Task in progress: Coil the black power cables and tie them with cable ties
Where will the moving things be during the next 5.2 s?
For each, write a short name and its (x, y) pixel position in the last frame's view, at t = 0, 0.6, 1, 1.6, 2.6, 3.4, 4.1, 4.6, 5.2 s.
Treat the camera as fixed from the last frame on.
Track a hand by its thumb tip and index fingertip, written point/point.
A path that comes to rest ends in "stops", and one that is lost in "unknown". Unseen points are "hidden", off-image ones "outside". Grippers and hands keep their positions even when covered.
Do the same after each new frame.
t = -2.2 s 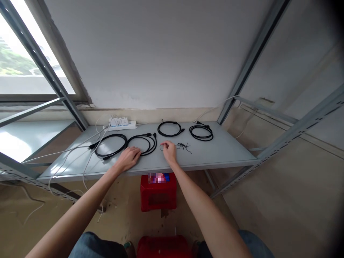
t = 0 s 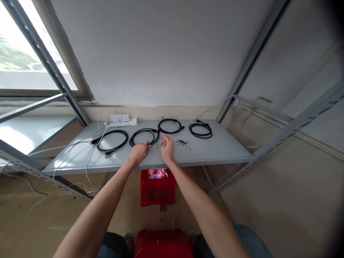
thin black cable tie: (160, 140) (150, 136) (157, 136) (153, 143) hidden hidden hidden hidden hidden
right hand: (165, 141)/(159, 134) (156, 136)/(151, 131) (159, 134)/(157, 132) (155, 142)/(152, 141) (154, 145)/(147, 143) (155, 147)/(147, 146) (154, 149)/(148, 142) (156, 148)/(150, 142) (150, 150)/(147, 139)

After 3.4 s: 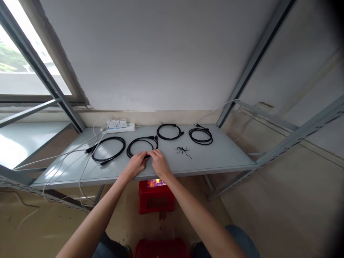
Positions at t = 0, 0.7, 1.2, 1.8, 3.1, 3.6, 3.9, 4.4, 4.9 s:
right hand: (154, 157)/(145, 155) (153, 158)/(146, 151) (155, 157)/(148, 151) (149, 160)/(145, 148) (148, 159)/(149, 153) (148, 161)/(150, 152) (149, 162)/(150, 152) (146, 162)/(149, 153) (148, 158)/(150, 154)

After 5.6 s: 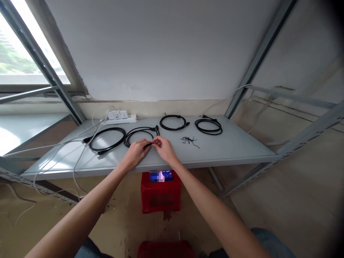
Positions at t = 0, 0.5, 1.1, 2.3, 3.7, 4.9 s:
left hand: (150, 146)/(153, 145) (150, 146)/(153, 145) (152, 147)/(154, 146) (151, 146)/(152, 147) (151, 146)/(153, 146) (152, 146)/(147, 149)

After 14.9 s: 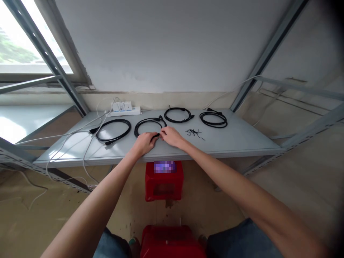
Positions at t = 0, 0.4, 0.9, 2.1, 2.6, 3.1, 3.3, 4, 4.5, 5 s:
coiled black power cable: (150, 128) (149, 128) (149, 127) (157, 127) (147, 125) (152, 127) (153, 126) (160, 126) (157, 127) (153, 130)
thin black cable tie: (160, 133) (159, 134) (158, 134) (172, 124) (163, 121) (169, 126) hidden hidden hidden hidden
left hand: (157, 137)/(159, 137) (157, 137)/(158, 138) (156, 138)/(159, 137) (153, 137)/(152, 140) (147, 132)/(147, 134) (154, 138)/(154, 138) (154, 140)/(155, 139) (151, 138)/(153, 137) (153, 137)/(153, 140) (154, 139)/(153, 139)
right hand: (160, 133)/(161, 139) (164, 134)/(161, 136) (161, 136)/(160, 141) (174, 126)/(171, 132) (160, 133)/(160, 138) (159, 129)/(161, 136) (162, 130)/(163, 134) (172, 125)/(171, 127) (171, 125)/(168, 124) (164, 130)/(165, 136)

